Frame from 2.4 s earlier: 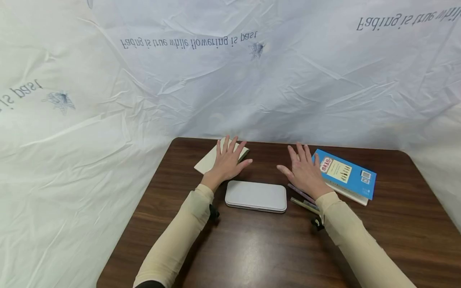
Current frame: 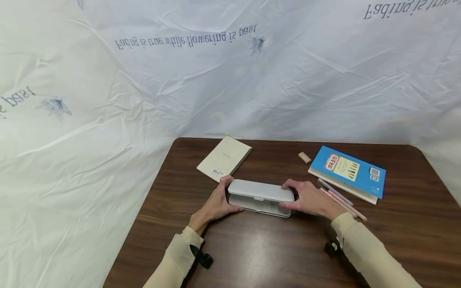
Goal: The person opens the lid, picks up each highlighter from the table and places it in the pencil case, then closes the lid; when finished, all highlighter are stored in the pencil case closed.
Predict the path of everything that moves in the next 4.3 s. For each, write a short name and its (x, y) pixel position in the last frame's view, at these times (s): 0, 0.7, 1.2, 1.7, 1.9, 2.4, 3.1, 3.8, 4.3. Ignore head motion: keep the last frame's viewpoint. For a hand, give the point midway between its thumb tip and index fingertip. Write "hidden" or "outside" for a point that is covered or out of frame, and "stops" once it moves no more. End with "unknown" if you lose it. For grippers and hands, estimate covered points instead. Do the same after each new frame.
yellow highlighter: (314, 207) (314, 207) (314, 207) (314, 207) (314, 207) (314, 207) (314, 207) (314, 207) (302, 201)
right hand: (283, 198) (288, 170) (286, 178) (286, 194) (286, 194) (290, 194) (334, 219) (331, 219) (319, 211)

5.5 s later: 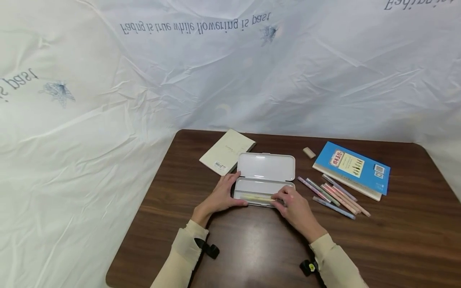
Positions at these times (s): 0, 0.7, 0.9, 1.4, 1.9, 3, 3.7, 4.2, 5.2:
blue highlighter: (334, 208) (334, 208) (334, 208) (334, 208) (334, 208) (334, 207) (318, 199) (300, 195) (257, 193)
right hand: (274, 203) (270, 203) (270, 203) (283, 200) (326, 202) (347, 214) (332, 205) (309, 199) (267, 196)

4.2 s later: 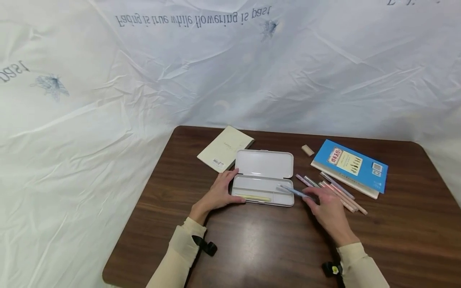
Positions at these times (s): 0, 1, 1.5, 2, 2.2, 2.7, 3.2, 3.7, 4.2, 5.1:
blue highlighter: (298, 193) (255, 191) stops
purple-pink highlighter: (310, 186) (310, 186) (310, 186) (310, 186) (310, 186) (310, 186) (310, 186) (313, 188) (312, 188) (277, 186)
right hand: (307, 197) (265, 193) (262, 195) (262, 195) (267, 194) (311, 193) (327, 200) (327, 201) (327, 200) (293, 194)

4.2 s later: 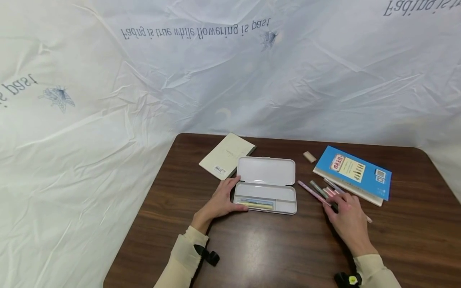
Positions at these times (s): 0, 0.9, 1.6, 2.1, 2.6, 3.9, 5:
purple-pink highlighter: (315, 194) (279, 193) (258, 194) (255, 198) (255, 199) (255, 203) (255, 203)
right hand: (330, 206) (295, 201) (271, 199) (269, 202) (270, 204) (305, 197) (336, 204)

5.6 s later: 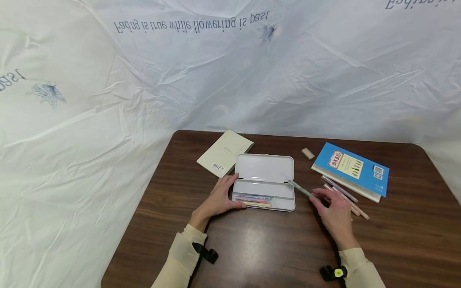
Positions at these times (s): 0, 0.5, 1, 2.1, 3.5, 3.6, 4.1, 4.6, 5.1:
green highlighter: (305, 192) (269, 187) (256, 190) (254, 194) stops
peach highlighter: (341, 201) (341, 201) (341, 201) (341, 201) (333, 205) (332, 203) (309, 196) (274, 192) (256, 190)
right hand: (315, 196) (281, 191) (265, 191) (295, 186) (339, 206) (338, 204) (314, 197) (276, 191) (258, 190)

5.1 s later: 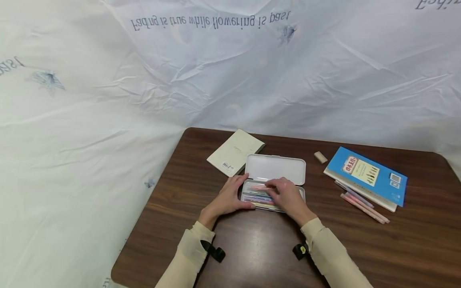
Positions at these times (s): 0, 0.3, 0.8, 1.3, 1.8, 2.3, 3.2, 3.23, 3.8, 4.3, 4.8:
pink highlighter: (362, 208) (362, 208) (362, 208) (362, 208) (362, 208) (362, 208) (362, 209) (362, 209) (342, 199) (306, 191) (271, 184)
right hand: (268, 190) (269, 190) (270, 190) (292, 191) (342, 203) (373, 215) (371, 216) (371, 215) (350, 206) (310, 195) (278, 189)

